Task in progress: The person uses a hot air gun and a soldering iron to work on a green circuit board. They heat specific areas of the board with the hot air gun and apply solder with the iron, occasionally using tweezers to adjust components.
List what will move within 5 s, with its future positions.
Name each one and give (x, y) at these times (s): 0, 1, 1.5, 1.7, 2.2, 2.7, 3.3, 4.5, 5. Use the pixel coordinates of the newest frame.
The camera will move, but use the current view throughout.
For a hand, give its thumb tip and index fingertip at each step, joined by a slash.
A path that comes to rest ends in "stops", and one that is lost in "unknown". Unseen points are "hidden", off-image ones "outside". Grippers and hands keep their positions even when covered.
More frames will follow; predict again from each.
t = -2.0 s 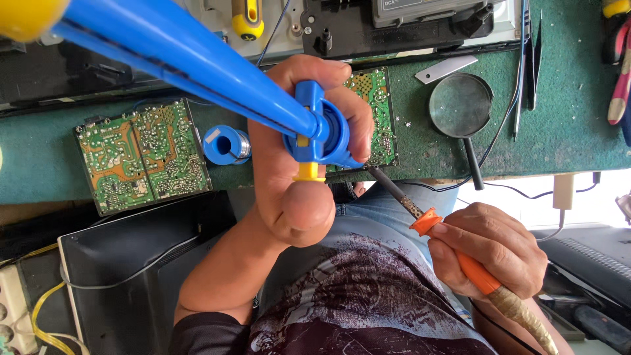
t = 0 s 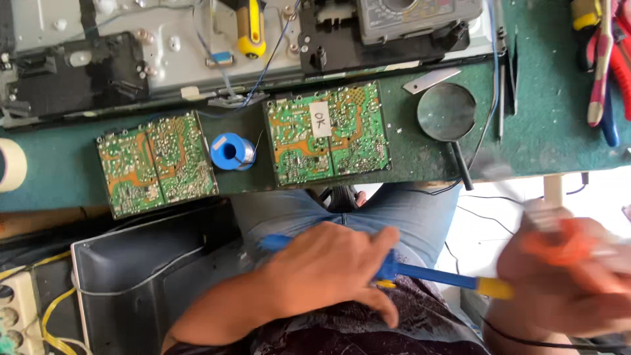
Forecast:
blue desoldering pump with yellow cap: (386, 266) (252, 194) (243, 200) (244, 201) (152, 249) (223, 192) (250, 177) (246, 177) (234, 181)
orange-handled soldering iron: (572, 247) (448, 183) (510, 198) (504, 176) (438, 171) (446, 175) (453, 163) (441, 151) (441, 147)
left hand: (400, 331)/(380, 254) (296, 190)/(262, 188) (286, 191)/(248, 189) (290, 192)/(248, 188) (126, 318)/(147, 225) (192, 234)/(241, 176) (217, 197)/(276, 161) (220, 199)/(275, 163) (203, 214)/(268, 160)
right hand: (622, 321)/(593, 267) (473, 201)/(472, 194) (527, 211)/(526, 200) (530, 194)/(527, 178) (456, 174)/(463, 166) (471, 178)/(469, 170) (471, 164)/(481, 158) (460, 147)/(459, 142) (457, 145)/(462, 141)

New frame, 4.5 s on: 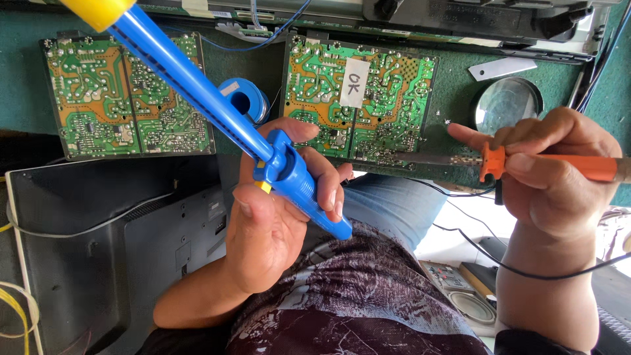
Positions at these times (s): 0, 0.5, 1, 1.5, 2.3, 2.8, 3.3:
blue desoldering pump with yellow cap: (276, 163) (269, 174) (299, 217) (340, 223) (263, 316) (408, 282) (353, 248)
orange-handled soldering iron: (496, 163) (496, 157) (493, 158) (492, 156) (606, 211) (547, 290) (619, 242)
left hand: (244, 198)/(311, 145) (227, 232)/(310, 144) (302, 332)/(319, 144) (343, 352)/(361, 149) outside/(275, 222) (410, 353)/(394, 263) (359, 309)/(357, 237)
right hand: (521, 165)/(525, 160) (517, 160)/(525, 157) (512, 158)/(520, 158) (510, 156)/(518, 159) outside (575, 347)/(580, 313) outside/(619, 261)

